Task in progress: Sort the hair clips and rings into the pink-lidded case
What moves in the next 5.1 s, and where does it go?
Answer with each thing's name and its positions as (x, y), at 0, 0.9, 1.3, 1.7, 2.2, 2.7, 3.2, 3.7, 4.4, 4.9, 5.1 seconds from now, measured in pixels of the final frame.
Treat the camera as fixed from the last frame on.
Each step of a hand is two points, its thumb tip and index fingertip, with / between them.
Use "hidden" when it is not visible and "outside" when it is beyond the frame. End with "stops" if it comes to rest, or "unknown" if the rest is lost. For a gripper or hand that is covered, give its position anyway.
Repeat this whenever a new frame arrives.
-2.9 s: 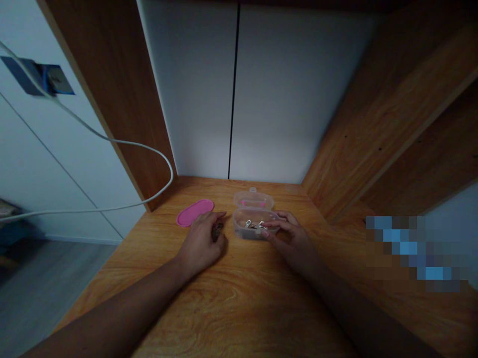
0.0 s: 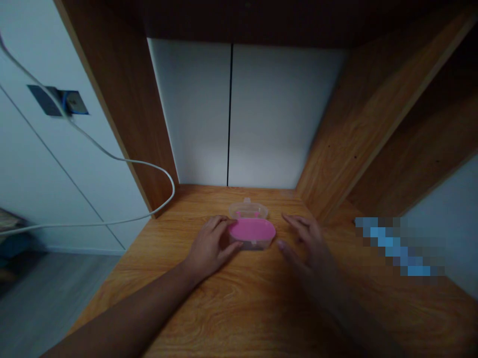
small black ring: (220, 228) (220, 228) (220, 228) (220, 228) (220, 228) (226, 236) (234, 246) (235, 247) (240, 242) stops
small black ring: hidden hidden hidden hidden (220, 231) (226, 238) (235, 246) (237, 248) (241, 243) stops
left hand: (239, 243)/(238, 224) (229, 243)/(228, 214) (218, 236)/(217, 232) (216, 238)/(216, 235) (218, 237)/(221, 232) (219, 238)/(221, 239) (227, 244)/(230, 247) (231, 246)/(232, 247) (234, 248)/(242, 241) (233, 245)/(241, 239) (231, 243)/(240, 238)
right hand: (283, 245)/(285, 220) (270, 252)/(274, 221) (269, 293)/(255, 281) unknown

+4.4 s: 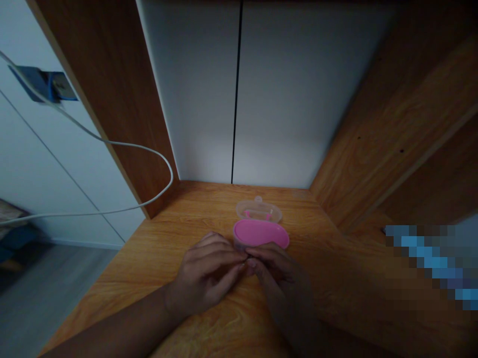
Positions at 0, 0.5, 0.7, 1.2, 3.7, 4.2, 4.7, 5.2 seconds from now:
small black ring: (247, 257) (247, 257) (245, 256) (235, 240) (243, 236) stops
small black ring: (249, 259) (249, 259) (248, 257) (261, 249) (242, 242) stops
left hand: (240, 266)/(252, 261) (239, 262)/(250, 256) (236, 259)/(248, 255) (232, 246)/(233, 244) (243, 248)/(247, 230) (243, 248)/(242, 226) (236, 250)/(231, 220) (238, 247)/(246, 235)
right hand: (250, 260)/(244, 254) (252, 261)/(245, 254) (252, 259)/(246, 254) (263, 255)/(270, 259) unknown

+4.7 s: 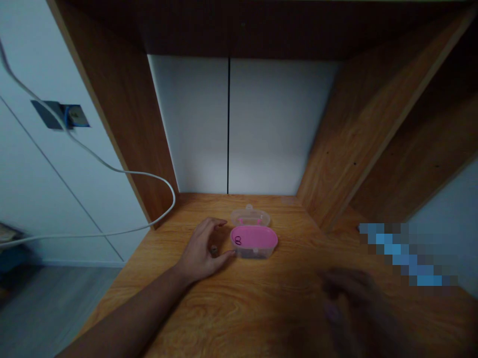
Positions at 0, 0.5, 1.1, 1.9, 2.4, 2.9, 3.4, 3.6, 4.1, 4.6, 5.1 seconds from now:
small pale pink ring: hidden hidden hidden (214, 246) (215, 252) (220, 256) (226, 260) (254, 282) stops
small pale pink ring: hidden hidden hidden hidden (217, 254) (229, 264) (246, 277) (254, 284) (256, 281) stops
left hand: (233, 251)/(228, 226) (234, 248)/(240, 237) (234, 247)/(238, 246) (211, 252)/(214, 247) (214, 255)/(214, 254) (220, 257)/(210, 259) (229, 259)/(225, 266) (250, 288)/(255, 291) (254, 286)/(252, 291) (253, 279)/(254, 280) (253, 280)/(259, 278)

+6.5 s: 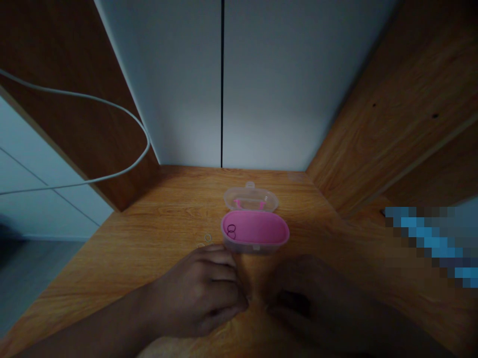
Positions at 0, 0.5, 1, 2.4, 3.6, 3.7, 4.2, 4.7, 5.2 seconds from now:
left hand: (247, 305)/(250, 312) (246, 300)/(256, 314) (252, 306)/(256, 313) (250, 303)/(255, 297) (256, 302)/(257, 299) (257, 308)/(257, 303) (260, 325)/(249, 315) (259, 315)/(252, 311) (249, 290)/(258, 290)
right hand: (281, 309)/(282, 319) (271, 302)/(259, 306) (267, 300)/(257, 301) (277, 287)/(271, 292) (268, 292)/(255, 297) (268, 297)/(255, 300) (267, 305)/(261, 314) (263, 309)/(261, 317) (272, 297)/(263, 305)

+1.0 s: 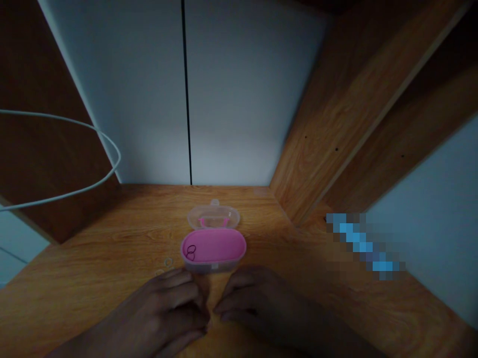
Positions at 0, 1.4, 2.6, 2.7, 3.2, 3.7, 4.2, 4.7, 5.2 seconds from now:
left hand: (205, 327)/(209, 334) (205, 325)/(211, 317) (207, 322)/(210, 319) (207, 328)/(209, 323) (209, 345)/(201, 338) (207, 335)/(203, 333) (201, 310)/(211, 309) (207, 315)/(208, 316) (205, 333)/(199, 323)
right hand: (222, 318)/(214, 322) (235, 303)/(229, 309) (224, 310)/(212, 317) (224, 315)/(211, 321) (224, 324)/(217, 335) (220, 329)/(218, 339) (229, 314)/(220, 324) (217, 319)/(213, 332) (218, 325)/(210, 333)

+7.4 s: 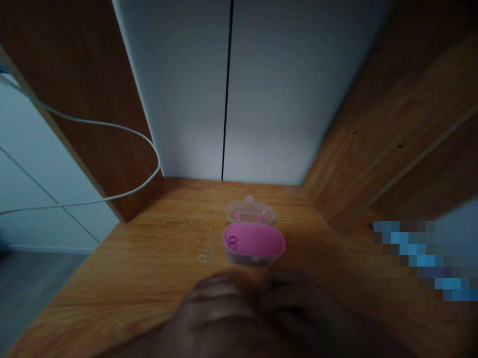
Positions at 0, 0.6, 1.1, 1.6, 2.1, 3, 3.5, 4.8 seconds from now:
small pale pink ring: hidden (255, 287) (253, 286) (250, 302) (252, 302) (266, 314) (266, 317) hidden
small pale pink ring: hidden (270, 299) (266, 306) (277, 307) (273, 304) (269, 315) (269, 317) (282, 245)
right hand: (274, 313)/(255, 327) (272, 296)/(260, 306) (268, 314)/(254, 316) (271, 322)/(279, 311) (273, 312)/(268, 306) (267, 325)/(263, 317) (264, 325)/(257, 316) (282, 244)/(281, 240)

